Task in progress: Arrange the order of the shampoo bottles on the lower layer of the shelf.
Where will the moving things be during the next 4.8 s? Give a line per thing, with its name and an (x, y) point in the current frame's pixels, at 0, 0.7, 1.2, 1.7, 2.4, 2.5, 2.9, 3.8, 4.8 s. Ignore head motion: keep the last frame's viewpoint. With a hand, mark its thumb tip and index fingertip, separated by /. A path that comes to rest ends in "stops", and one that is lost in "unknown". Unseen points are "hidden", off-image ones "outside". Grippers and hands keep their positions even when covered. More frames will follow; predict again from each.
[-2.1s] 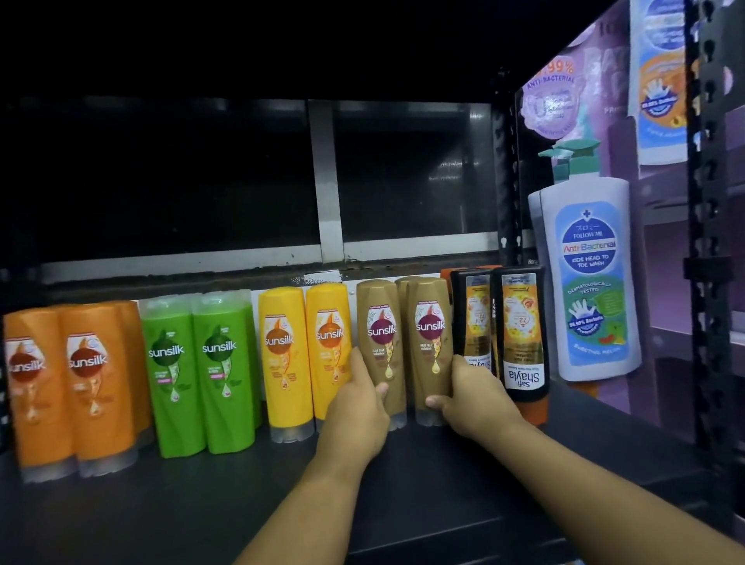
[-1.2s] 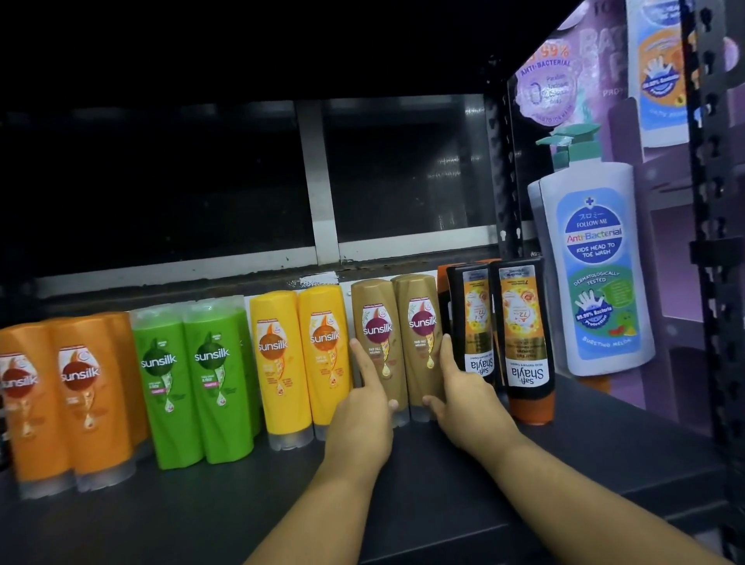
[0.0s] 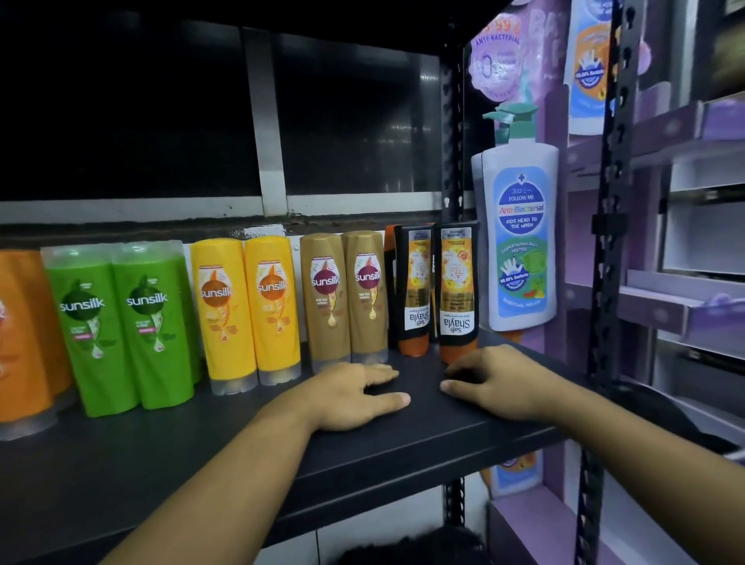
black Safi Shayla bottle with orange cap: (456, 291) (457, 296) (402, 310) (395, 310) (354, 376) (354, 377) (368, 319) (404, 310) (385, 308)
left hand: (409, 396)/(400, 366) (409, 395)/(402, 369) (416, 362)/(398, 324) (411, 359)/(390, 311) (340, 373)/(333, 325) (337, 380)/(323, 330) (358, 284)/(316, 220) (409, 346)/(396, 326) (387, 349)/(376, 340)
right hand: (441, 383)/(445, 375) (443, 344)/(465, 321) (422, 378)/(417, 373) (425, 375)/(428, 358) (432, 380)/(446, 356) (432, 382)/(442, 362) (430, 384)/(433, 376) (441, 374)/(433, 358) (410, 313)/(438, 289)

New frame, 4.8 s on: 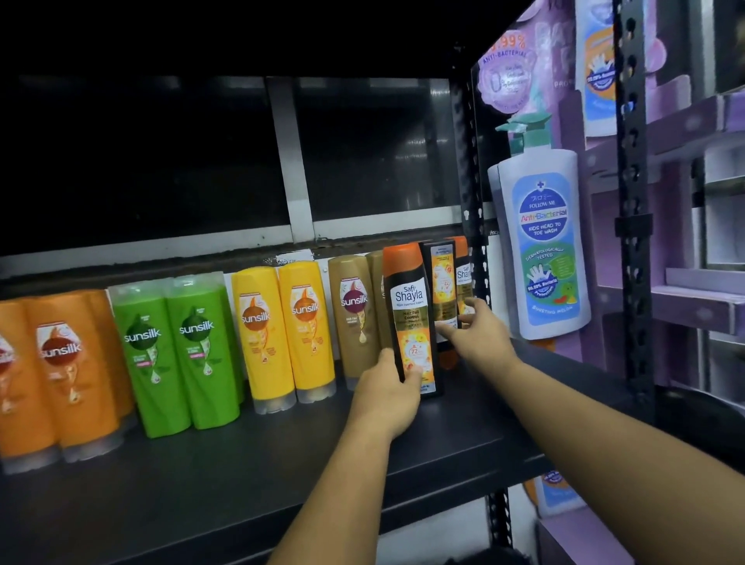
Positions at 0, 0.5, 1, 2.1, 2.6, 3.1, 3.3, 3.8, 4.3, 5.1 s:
black Safi Shayla bottle with orange cap: (412, 322) (411, 320) (412, 319) (413, 322) (413, 322) (413, 322) (413, 322) (425, 317) (442, 306) (442, 304)
black Safi Shayla bottle with orange cap: (442, 301) (454, 303) (475, 314) (523, 370) (521, 330) (485, 326) (488, 328) (502, 300) (495, 295) (488, 295)
left hand: (416, 361)/(405, 353) (416, 360)/(404, 357) (417, 373)/(402, 389) (421, 401)/(401, 402) (418, 404)/(401, 408) (417, 403)/(401, 406) (417, 394)/(395, 368) (440, 360)/(417, 336) (457, 342)/(433, 327) (460, 338)/(419, 292)
right hand: (436, 325)/(463, 300) (436, 330)/(461, 311) (459, 347)/(478, 321) (535, 400)/(550, 369) (524, 293)/(591, 246) (473, 294)/(490, 259) (478, 371)/(488, 329) (495, 337)/(506, 316) (495, 336)/(496, 312) (486, 338)/(489, 307)

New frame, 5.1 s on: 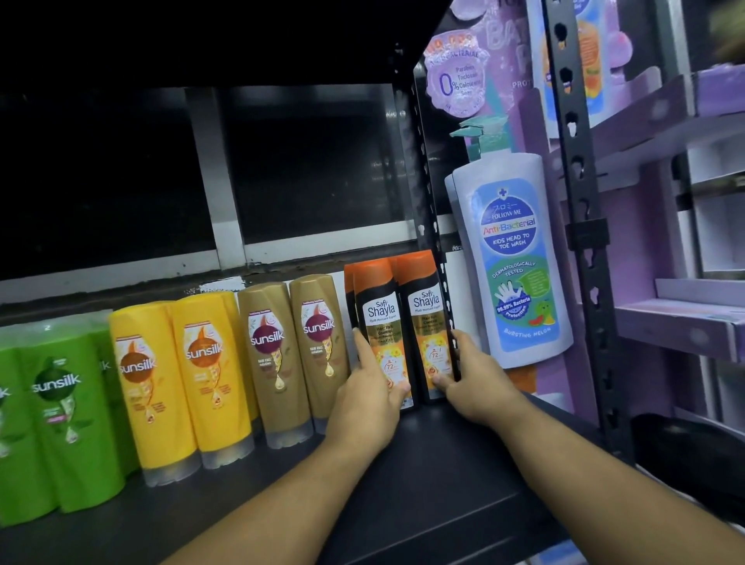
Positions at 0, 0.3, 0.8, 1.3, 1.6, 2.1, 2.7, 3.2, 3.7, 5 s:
left hand: (403, 378)/(353, 323) (407, 357)/(346, 303) (382, 248)/(371, 251) (380, 259)/(363, 269) (379, 264)/(362, 272) (408, 264)/(396, 269) (395, 257)/(407, 252) (387, 282)/(383, 291) (409, 381)/(368, 347) (388, 391)/(357, 344)
right hand: (435, 376)/(439, 337) (430, 382)/(439, 338) (434, 380)/(438, 333) (430, 386)/(438, 321) (433, 387)/(442, 320) (433, 388)/(437, 322) (434, 387)/(438, 325) stops

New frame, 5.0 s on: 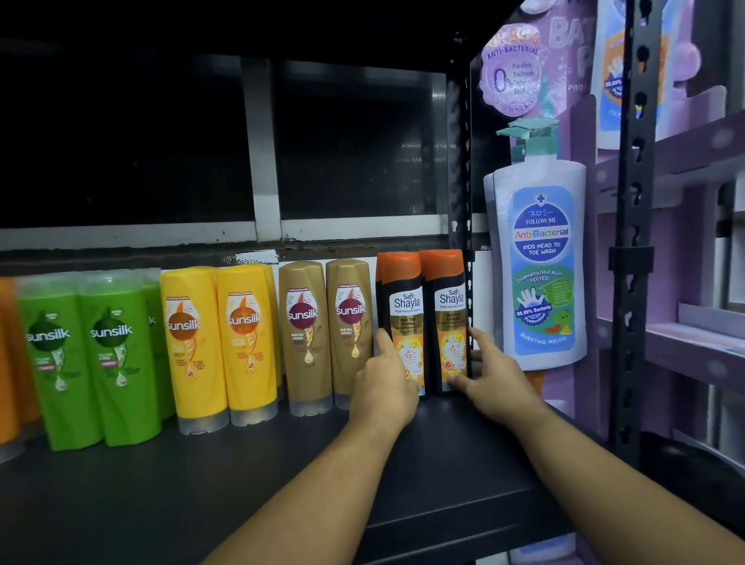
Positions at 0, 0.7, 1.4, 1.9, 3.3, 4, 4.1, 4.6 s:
left hand: (408, 379)/(382, 331) (407, 377)/(382, 335) (403, 366)/(388, 363) (402, 367)/(386, 371) (291, 329)/(288, 322) (317, 359)/(268, 293) (317, 366)/(267, 296) (318, 367)/(269, 299)
right hand: (449, 380)/(463, 328) (451, 377)/(457, 338) (449, 379)/(453, 349) (449, 362)/(474, 334) (332, 338)/(346, 302) (334, 370)/(371, 313) (335, 370)/(368, 315) (338, 371)/(376, 312)

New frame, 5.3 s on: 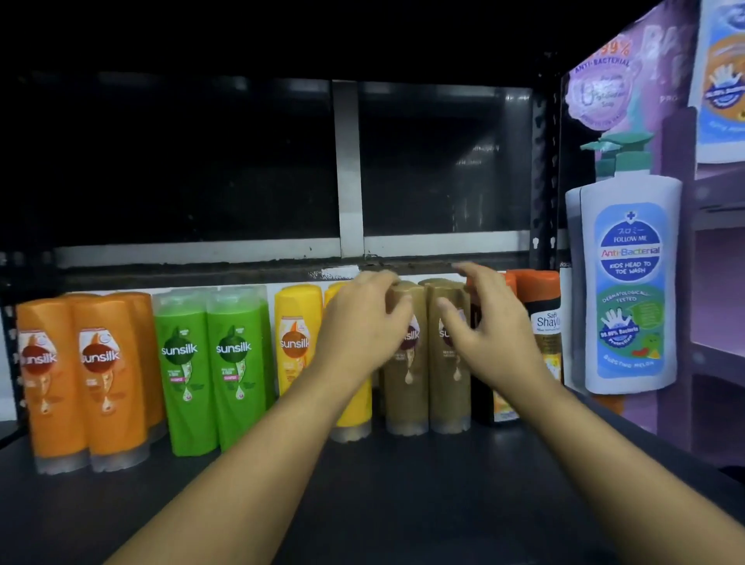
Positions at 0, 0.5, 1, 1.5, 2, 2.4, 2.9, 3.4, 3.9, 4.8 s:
yellow Sunsilk bottle: (298, 353) (298, 353) (298, 353) (298, 353) (298, 353) (298, 365) (300, 366) stops
left hand: (405, 290)/(401, 275) (414, 268)/(403, 267) (415, 281)/(407, 283) (414, 270)/(411, 275) (331, 278)/(328, 273) (318, 313)/(318, 286) (313, 313)/(321, 286) (312, 307)/(322, 285) (321, 272)/(319, 265) (317, 286)/(311, 283)
right hand: (443, 300)/(452, 265) (426, 273)/(415, 269) (428, 288)/(423, 287) (426, 277)/(426, 278) (347, 264)/(340, 251) (332, 307)/(323, 283) (327, 302)/(329, 286) (333, 302)/(329, 285) (327, 268)/(330, 264) (334, 285)/(334, 278)

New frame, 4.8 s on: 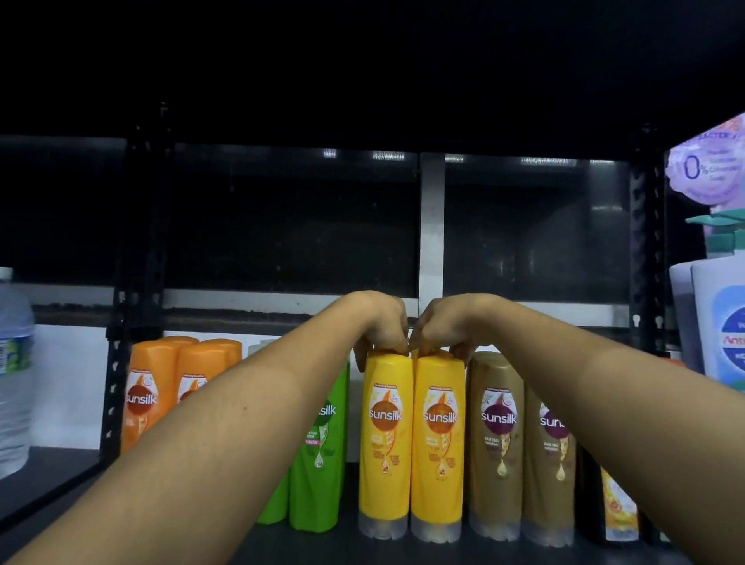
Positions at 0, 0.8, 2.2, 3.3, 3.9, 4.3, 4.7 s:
green Sunsilk bottle: (275, 495) (275, 495) (252, 441) (268, 437) stops
left hand: (402, 352)/(393, 347) (392, 330)/(394, 332) (294, 368)/(291, 347) (300, 349)/(292, 345) (301, 347)/(291, 343) (304, 344)/(296, 345) (298, 334)/(298, 336)
right hand: (421, 353)/(417, 345) (410, 326)/(405, 329) (303, 371)/(301, 341) (308, 350)/(323, 344) (309, 357)/(325, 349) (313, 357)/(330, 352) (318, 329)/(323, 330)

